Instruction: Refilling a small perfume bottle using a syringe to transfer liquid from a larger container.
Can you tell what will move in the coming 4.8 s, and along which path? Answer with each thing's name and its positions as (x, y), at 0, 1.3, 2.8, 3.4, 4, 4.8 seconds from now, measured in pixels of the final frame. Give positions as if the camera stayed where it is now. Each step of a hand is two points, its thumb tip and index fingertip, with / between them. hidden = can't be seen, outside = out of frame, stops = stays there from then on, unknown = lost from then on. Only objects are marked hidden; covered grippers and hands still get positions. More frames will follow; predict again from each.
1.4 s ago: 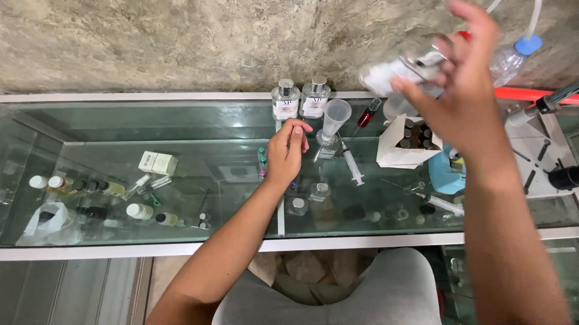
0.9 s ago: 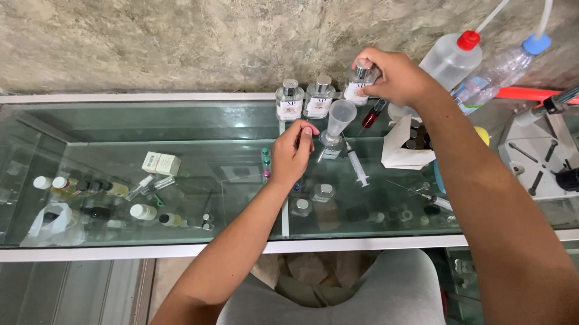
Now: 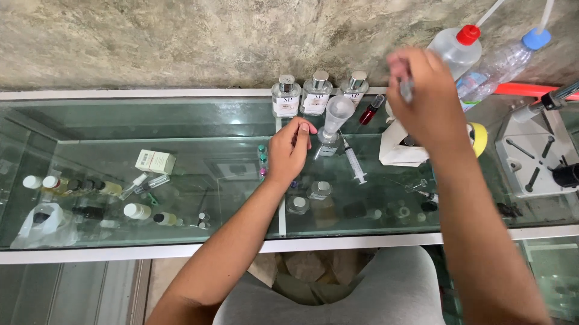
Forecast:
clear plastic syringe with needle: (354, 163) (367, 172) (344, 192) (351, 195) (361, 190) (371, 203)
left hand: (304, 125)/(314, 135) (366, 146)/(380, 157) (340, 151)/(352, 171) (345, 152)/(359, 178) (370, 158)/(381, 185) (374, 178)/(379, 202)
right hand: (399, 83)/(390, 62) (370, 197)/(381, 186) (345, 245)/(348, 243) (348, 249)/(354, 245) (357, 226)/(364, 227) (364, 241)/(369, 235)

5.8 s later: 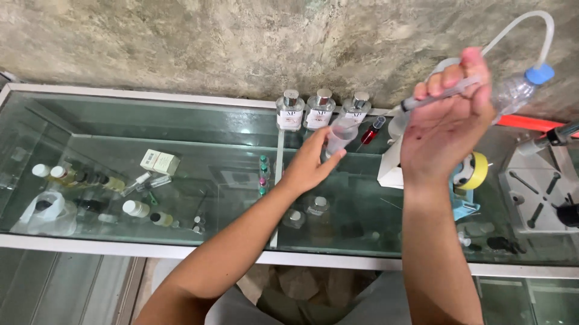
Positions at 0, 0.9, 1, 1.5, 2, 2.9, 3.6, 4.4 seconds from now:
clear plastic syringe with needle: (439, 94) (350, 128) (350, 127) (351, 126) (348, 124) (352, 125) (354, 131) (354, 138)
clear plastic measuring cylinder with flared top: (338, 142) (327, 162) (327, 161) (325, 163) (326, 158) (330, 167) stops
left hand: (343, 151)/(339, 133) (344, 164)/(336, 165) (342, 163)/(336, 166) (345, 162)/(331, 167) (344, 158)/(329, 163) (345, 164)/(332, 168) (346, 168)/(334, 169) (348, 170)/(335, 169)
right hand: (485, 90)/(466, 56) (365, 106)/(350, 106) (364, 106)/(349, 106) (364, 103)/(349, 103) (364, 105)/(345, 100) (368, 105)/(350, 103) (369, 105)/(352, 101) (363, 108)/(353, 100)

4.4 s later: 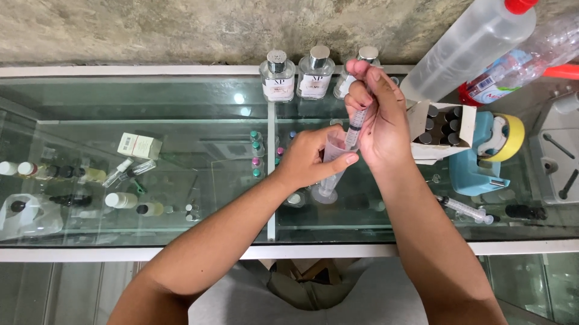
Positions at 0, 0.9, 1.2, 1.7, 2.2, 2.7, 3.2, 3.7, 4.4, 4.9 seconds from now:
clear plastic syringe with needle: (360, 114) (360, 114) (360, 110) (363, 110) (367, 113) (370, 112) (377, 112) (377, 106) (378, 115) (383, 117)
left hand: (354, 154)/(338, 153) (353, 157)/(340, 155) (353, 156)/(341, 157) (355, 157)/(343, 156) (356, 158)/(343, 157) (356, 162)/(346, 156) (357, 162)/(346, 156) (359, 166)/(336, 164) stops
right hand: (372, 73)/(359, 64) (378, 69)/(361, 61) (381, 69)/(357, 61) (390, 66)/(364, 62) (392, 68)/(373, 72) (400, 66)/(380, 71) (413, 64)/(389, 71) (412, 60)/(385, 46) (434, 64)/(407, 68) (424, 71)/(417, 73)

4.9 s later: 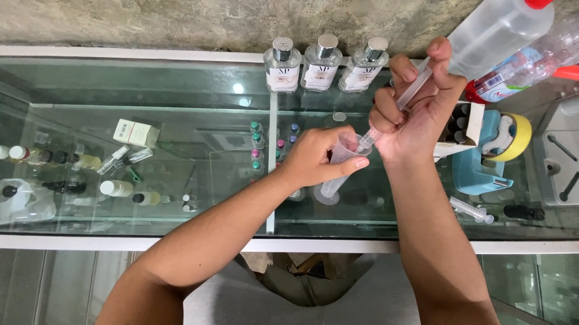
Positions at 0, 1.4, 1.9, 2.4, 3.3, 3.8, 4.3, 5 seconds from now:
clear plastic syringe with needle: (393, 110) (354, 98) (361, 96) (363, 97) (364, 102) (367, 104) (362, 104) (363, 100)
clear plastic measuring cylinder with flared top: (339, 166) (333, 153) (335, 155) (337, 157) stops
left hand: (363, 163)/(350, 153) (353, 140)/(338, 136) (356, 146)/(335, 143) (358, 152)/(341, 144) (360, 155)/(340, 148) (360, 158)/(342, 148) (360, 155)/(329, 148) (361, 154)/(331, 148)
right hand: (439, 64)/(431, 65) (371, 66)/(346, 62) (377, 73)/(355, 58) (375, 69)/(366, 71) (381, 66)/(362, 59) (389, 62)/(374, 63) (386, 65)/(368, 66) (386, 64)/(367, 66)

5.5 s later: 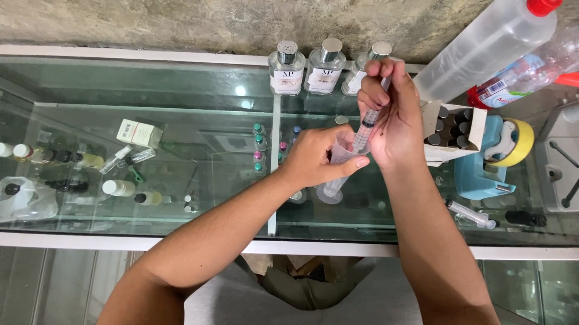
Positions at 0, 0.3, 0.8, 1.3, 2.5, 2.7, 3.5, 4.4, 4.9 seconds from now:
clear plastic syringe with needle: (372, 113) (376, 111) (388, 108) (385, 100) (399, 112) (395, 117) (375, 109) stops
right hand: (400, 66)/(387, 76) (407, 64)/(393, 75) (429, 60)/(410, 70) (425, 62)/(408, 36) (442, 67)/(431, 75) (428, 74)/(433, 75) (392, 85)/(398, 67) (394, 73)/(374, 72) (397, 72)/(375, 68)

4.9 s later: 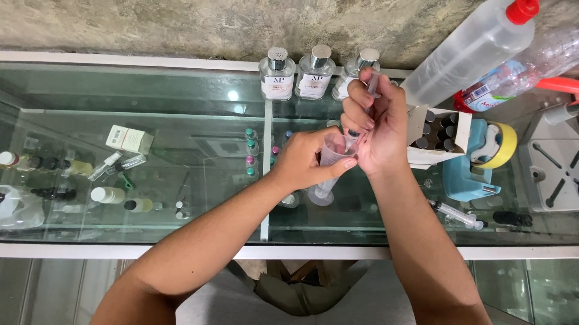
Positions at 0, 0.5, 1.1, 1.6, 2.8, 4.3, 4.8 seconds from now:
right hand: (384, 78)/(364, 75) (385, 73)/(361, 69) (378, 76)/(361, 74) (382, 74)/(363, 73) (389, 72)/(371, 72) (383, 73)/(362, 64) (385, 75)/(378, 80)

